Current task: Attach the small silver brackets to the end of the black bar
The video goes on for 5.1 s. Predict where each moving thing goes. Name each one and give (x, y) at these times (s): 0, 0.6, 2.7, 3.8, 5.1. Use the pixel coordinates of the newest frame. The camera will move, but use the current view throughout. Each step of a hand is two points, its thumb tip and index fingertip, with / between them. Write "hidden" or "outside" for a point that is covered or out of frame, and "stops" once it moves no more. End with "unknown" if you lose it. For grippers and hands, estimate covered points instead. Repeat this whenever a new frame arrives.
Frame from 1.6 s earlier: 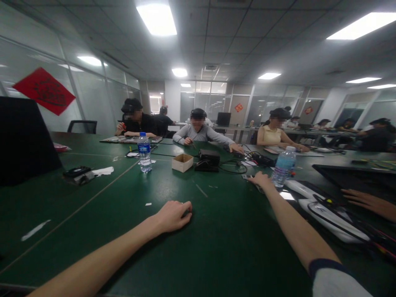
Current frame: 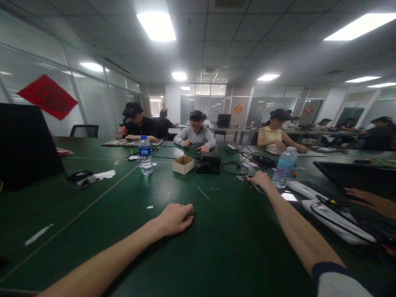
black bar with silver edges: (257, 186) (255, 181) hidden hidden (202, 229)
left hand: (191, 218)/(192, 216) (191, 218)/(192, 216) (191, 219)/(192, 216) (191, 219)/(192, 216) (188, 211)/(190, 210)

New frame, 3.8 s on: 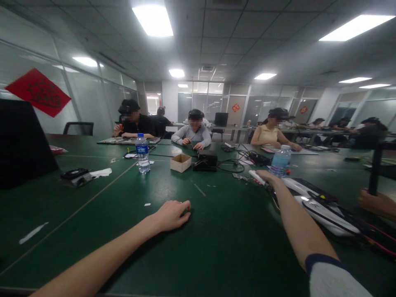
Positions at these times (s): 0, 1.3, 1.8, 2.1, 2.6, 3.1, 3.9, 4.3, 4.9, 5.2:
small square silver bracket: (236, 176) (236, 176) (236, 176) (236, 176) (235, 176) (234, 176) (209, 198) stops
bunch of tiny screws: (242, 179) (242, 179) (242, 179) hidden hidden hidden hidden (218, 202) (217, 198) (217, 198)
left hand: (188, 215)/(189, 212) (184, 208)/(187, 207) (186, 206)/(189, 206) (186, 207)/(191, 206) stops

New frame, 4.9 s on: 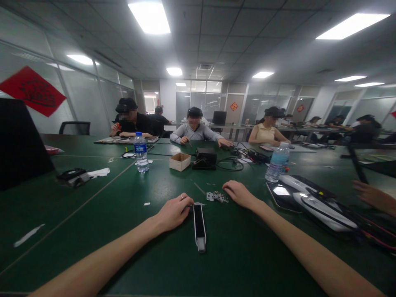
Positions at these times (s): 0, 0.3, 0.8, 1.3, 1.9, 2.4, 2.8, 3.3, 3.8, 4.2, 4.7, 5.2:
small oblong silver bracket: (220, 196) (220, 196) (220, 196) hidden hidden hidden hidden (220, 194) hidden hidden hidden (227, 187)
right hand: (225, 190)/(222, 191) (227, 191)/(224, 192) (228, 197)/(225, 199) (216, 196)/(213, 197) (208, 204)/(205, 206) (207, 205)/(203, 206) (204, 208)/(199, 205) (220, 197)/(216, 194) (218, 197)/(212, 194) (219, 196)/(214, 196) (214, 197)/(210, 197) (230, 187)/(226, 186)

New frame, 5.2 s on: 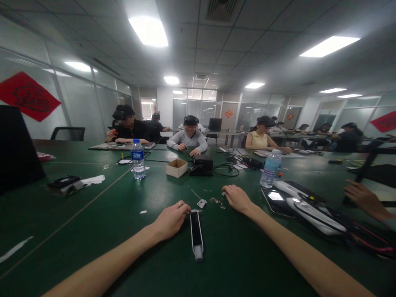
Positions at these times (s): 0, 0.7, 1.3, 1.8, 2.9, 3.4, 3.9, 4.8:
right hand: (227, 194)/(223, 193) (214, 200)/(210, 199) (215, 200)/(210, 200) (217, 199)/(214, 199) (205, 214)/(205, 215) (205, 213)/(203, 213) (205, 216)/(204, 216) (206, 208)/(204, 206)

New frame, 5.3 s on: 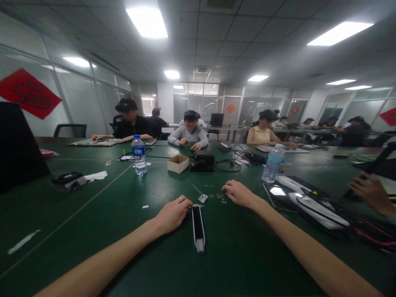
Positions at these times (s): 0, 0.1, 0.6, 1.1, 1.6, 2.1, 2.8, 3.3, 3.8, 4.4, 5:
right hand: (227, 192)/(222, 192) (225, 194)/(221, 194) (224, 199)/(226, 199) (222, 195)/(223, 197) (205, 209)/(205, 210) (206, 209)/(206, 209) (206, 208)/(204, 203) (227, 198)/(222, 199) (227, 204)/(228, 204) (207, 209)/(206, 209) (202, 210)/(201, 206)

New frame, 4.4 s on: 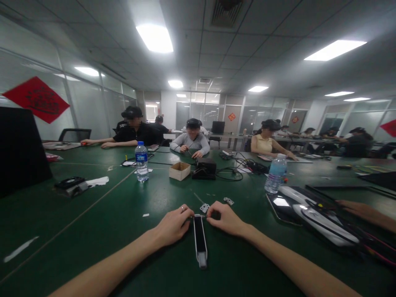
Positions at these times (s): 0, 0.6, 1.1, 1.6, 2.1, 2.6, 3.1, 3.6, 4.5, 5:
right hand: (209, 219)/(209, 219) (205, 220)/(204, 216) (206, 219)/(205, 216) (206, 219)/(205, 217) (206, 219)/(205, 217) (216, 208)/(213, 205) (226, 203)/(221, 203) (224, 205)/(222, 206) (222, 208)/(220, 209) (225, 208)/(225, 209)

